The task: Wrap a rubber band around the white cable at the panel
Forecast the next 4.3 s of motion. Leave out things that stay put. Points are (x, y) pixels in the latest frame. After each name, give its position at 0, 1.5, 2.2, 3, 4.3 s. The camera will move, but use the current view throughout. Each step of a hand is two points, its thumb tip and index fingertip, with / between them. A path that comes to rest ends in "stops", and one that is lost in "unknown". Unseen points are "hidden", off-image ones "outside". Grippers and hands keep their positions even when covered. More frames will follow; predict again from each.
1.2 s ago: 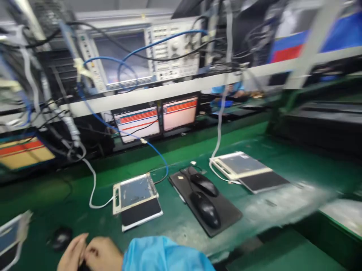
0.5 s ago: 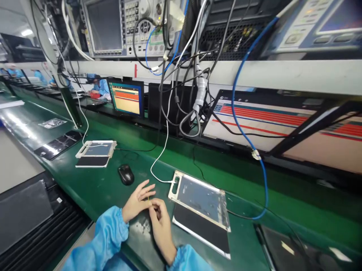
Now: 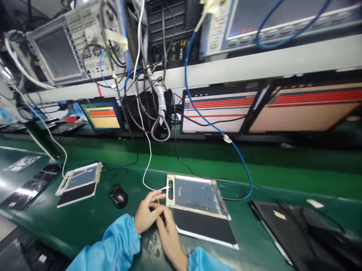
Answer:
yellow rubber band: hidden hidden (149, 202) (159, 195) (151, 199)
left hand: (162, 209)/(161, 193) (154, 201)/(155, 188) (149, 193)/(153, 190) (152, 191)/(153, 202) (149, 190)/(151, 196)
right hand: (157, 215)/(152, 209) (149, 203)/(150, 194) (161, 193)/(150, 196) (160, 195)/(158, 205) (157, 196)/(154, 199)

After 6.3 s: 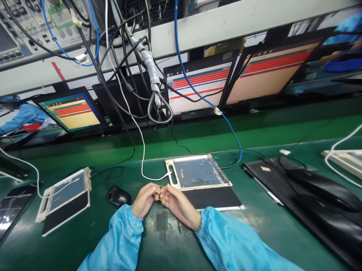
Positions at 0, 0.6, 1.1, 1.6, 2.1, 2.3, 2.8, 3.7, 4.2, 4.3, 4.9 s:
yellow rubber band: (158, 196) (155, 193) (157, 190) (158, 190) (158, 190) (159, 190) (161, 193) (166, 193) (164, 194) (165, 195) (163, 199)
left hand: (156, 187)/(157, 194) (152, 183)/(155, 191) (150, 181)/(155, 188) (152, 183)/(154, 191) (153, 185)/(157, 183) (154, 186)/(157, 181) (151, 184)/(155, 191) (160, 192)/(162, 195) (150, 183)/(154, 191) (146, 180)/(150, 191) (145, 180)/(146, 197)

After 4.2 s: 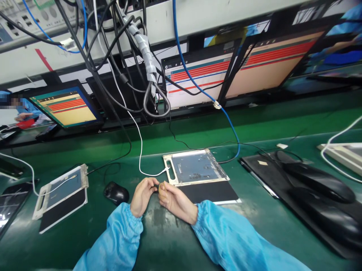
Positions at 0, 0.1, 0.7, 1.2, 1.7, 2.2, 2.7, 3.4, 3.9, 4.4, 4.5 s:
yellow rubber band: (161, 190) (162, 191) (161, 195) (160, 197) (162, 192) (164, 193) (164, 196) (165, 199) (163, 192) (161, 196) (161, 196)
left hand: (147, 179)/(152, 187) (143, 176)/(147, 187) (142, 176)/(144, 194) (145, 177)/(149, 192) (153, 183)/(158, 190) (156, 185)/(159, 193) (162, 190)/(161, 196) (166, 196)/(162, 198) (158, 188)/(155, 193) stops
right hand: (165, 182)/(164, 190) (164, 183)/(164, 191) (162, 186)/(163, 194) (162, 186)/(162, 193) (164, 181)/(166, 187) (163, 181)/(166, 186) (164, 183)/(166, 188) (163, 186)/(164, 190) (168, 176)/(165, 180) (158, 187)/(160, 187) (158, 187)/(162, 189)

